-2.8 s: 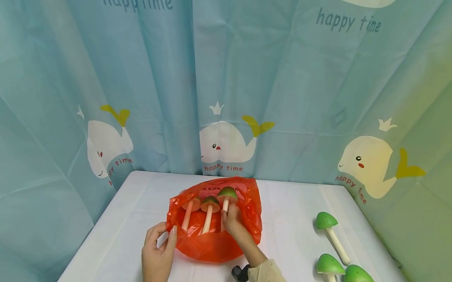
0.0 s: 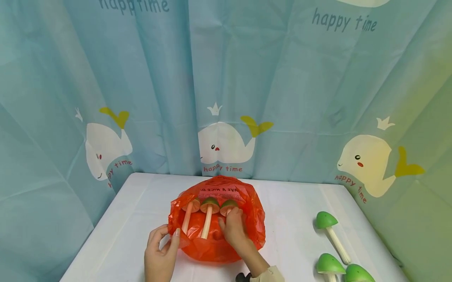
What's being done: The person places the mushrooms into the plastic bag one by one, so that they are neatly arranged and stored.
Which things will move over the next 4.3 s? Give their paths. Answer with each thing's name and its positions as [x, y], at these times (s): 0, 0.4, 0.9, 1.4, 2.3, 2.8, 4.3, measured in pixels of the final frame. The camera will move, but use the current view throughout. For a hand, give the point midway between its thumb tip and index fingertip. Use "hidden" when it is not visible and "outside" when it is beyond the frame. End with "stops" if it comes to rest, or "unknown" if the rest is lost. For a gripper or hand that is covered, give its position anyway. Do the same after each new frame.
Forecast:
right hand: [224, 216] [219, 216] [214, 219] [227, 227] [265, 233] [297, 226] [337, 247]

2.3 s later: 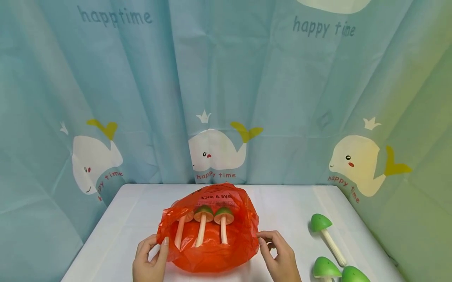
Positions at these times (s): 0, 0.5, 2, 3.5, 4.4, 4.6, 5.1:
green-capped toy mushroom: [326, 235] [326, 235] [326, 234] [324, 229] [314, 212] [310, 210] [301, 200]
right hand: [258, 238] [291, 229] [332, 249] [328, 237] [315, 220] [311, 216] [301, 206]

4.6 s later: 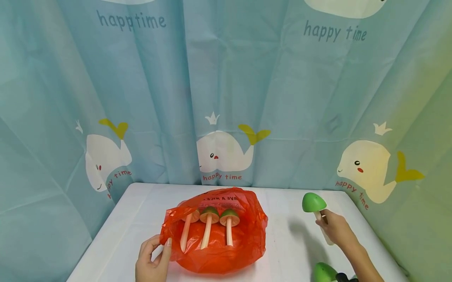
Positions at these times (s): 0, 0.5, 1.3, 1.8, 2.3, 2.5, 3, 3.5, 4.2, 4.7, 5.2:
green-capped toy mushroom: [318, 215] [309, 204] [294, 195] [283, 193] [264, 191] [254, 196] [234, 203] [218, 213] [209, 224] [203, 228] [195, 236]
right hand: [319, 221] [308, 210] [293, 203] [282, 202] [262, 200] [252, 204] [234, 208] [219, 218] [212, 228] [205, 232] [200, 238]

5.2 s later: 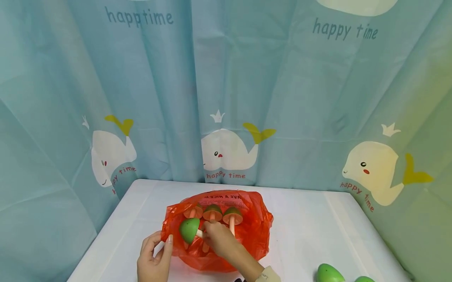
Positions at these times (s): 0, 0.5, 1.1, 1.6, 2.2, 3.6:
green-capped toy mushroom: [198, 233] [196, 238] [195, 243] [195, 244] [196, 248] [197, 249]
right hand: [203, 236] [200, 242] [199, 245] [199, 247] [198, 249] [239, 240]

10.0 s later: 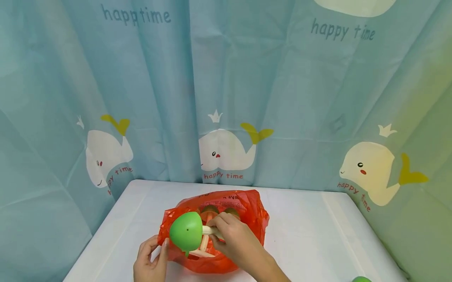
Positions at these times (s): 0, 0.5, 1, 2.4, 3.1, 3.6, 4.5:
green-capped toy mushroom: [198, 231] [202, 227] [204, 220] [198, 228] [200, 231] [201, 232] [204, 229]

